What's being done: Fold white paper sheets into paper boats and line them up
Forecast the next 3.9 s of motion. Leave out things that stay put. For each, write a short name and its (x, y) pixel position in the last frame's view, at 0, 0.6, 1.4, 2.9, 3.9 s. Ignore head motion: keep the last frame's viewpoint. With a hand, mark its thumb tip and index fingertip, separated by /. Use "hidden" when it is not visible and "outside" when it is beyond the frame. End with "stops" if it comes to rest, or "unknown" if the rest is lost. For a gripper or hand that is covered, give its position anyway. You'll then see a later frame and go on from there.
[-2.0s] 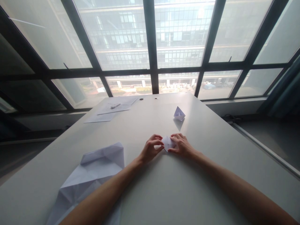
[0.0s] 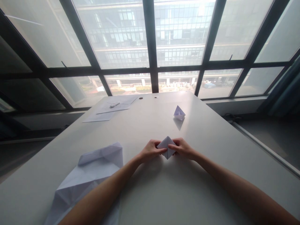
white paper boat: (167, 148) (169, 153) (166, 146) (166, 136) (166, 145)
left hand: (168, 149)/(166, 152) (169, 148)/(162, 153) (163, 139)/(163, 144) (154, 133)/(152, 133) (164, 142)/(163, 138)
right hand: (168, 146)/(168, 150) (168, 145)/(176, 149) (171, 139)/(176, 146) (179, 131)/(178, 132) (168, 148)/(173, 153)

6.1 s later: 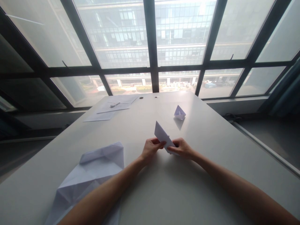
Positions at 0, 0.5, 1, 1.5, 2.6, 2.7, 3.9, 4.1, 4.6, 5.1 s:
white paper boat: (164, 137) (165, 137) (167, 134) (165, 136) (169, 145) (168, 145) (169, 142) (169, 139) (172, 136) (169, 136)
left hand: (166, 142)/(166, 141) (166, 142)/(165, 141) (166, 141)/(164, 138) (164, 140)/(163, 139) (165, 141)/(162, 142) (165, 141)/(163, 141) (164, 141)/(165, 140) (163, 139)/(163, 138) (159, 138)/(158, 137) (159, 138)/(158, 137)
right hand: (167, 149)/(170, 152) (168, 146)/(168, 149) (167, 148)/(168, 142) (165, 146)/(168, 146) (173, 141)/(177, 144) (172, 141)/(177, 143) (173, 141)/(169, 134) (172, 139)/(171, 132) (178, 130)/(177, 132) (170, 134)/(171, 136)

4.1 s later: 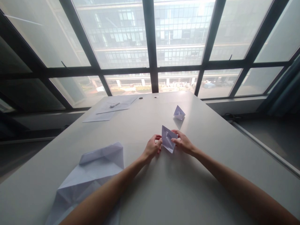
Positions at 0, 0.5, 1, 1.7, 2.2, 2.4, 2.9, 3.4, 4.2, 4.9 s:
white paper boat: (169, 139) (172, 136) (168, 136) (166, 118) (165, 115) (165, 115) (166, 114) stops
left hand: (163, 139)/(162, 138) (158, 138)/(158, 137) (158, 138)/(158, 137) (160, 138)/(159, 137) (160, 139)/(160, 138) (160, 140)/(160, 138) (160, 140)/(160, 138) (160, 142)/(161, 138) (159, 145)/(161, 141) (130, 142)/(135, 140)
right hand: (172, 139)/(170, 132) (177, 130)/(176, 132) (170, 134)/(171, 136) (167, 118)/(167, 118) (165, 113)/(167, 111) (165, 111)/(169, 111) (165, 114)/(167, 111) (167, 116)/(169, 112) (171, 102)/(175, 104) (149, 147)/(147, 148)

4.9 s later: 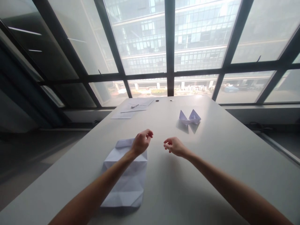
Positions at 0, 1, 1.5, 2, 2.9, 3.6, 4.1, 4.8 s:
creased white paper sheet: (126, 174) (150, 157) (186, 172) (190, 167) (190, 167) (190, 167) (196, 172) (194, 166)
creased white paper sheet: hidden (120, 179) (120, 179) (120, 179) (153, 142) (122, 162) stops
left hand: (149, 138)/(153, 137) (133, 142)/(135, 138) (148, 138)/(149, 137) (175, 113)/(177, 117) (174, 116)/(177, 118) (149, 136)/(153, 138) (184, 150)/(185, 145) (182, 165)/(179, 141)
right hand: (165, 145)/(163, 146) (166, 138)/(167, 143) (195, 145)/(198, 146) (190, 126)/(187, 123) (187, 127)/(184, 123) (182, 140)/(177, 141) (193, 141)/(187, 142) (198, 144)/(193, 142)

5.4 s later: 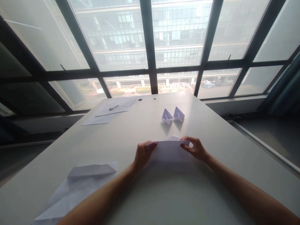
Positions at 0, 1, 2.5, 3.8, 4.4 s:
left hand: (156, 143)/(155, 150) (166, 159)/(170, 148) (170, 164)/(169, 145) unknown
right hand: (181, 145)/(181, 144) (181, 144)/(180, 138) (172, 153)/(175, 140) unknown

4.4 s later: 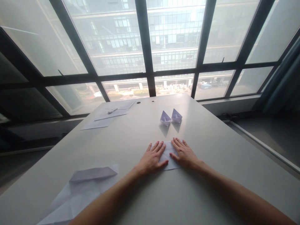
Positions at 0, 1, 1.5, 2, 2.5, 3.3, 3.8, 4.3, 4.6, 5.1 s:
right hand: (170, 154)/(171, 141) (174, 149)/(177, 139) (176, 147)/(179, 137) (178, 147)/(178, 138) (171, 154)/(170, 143) unknown

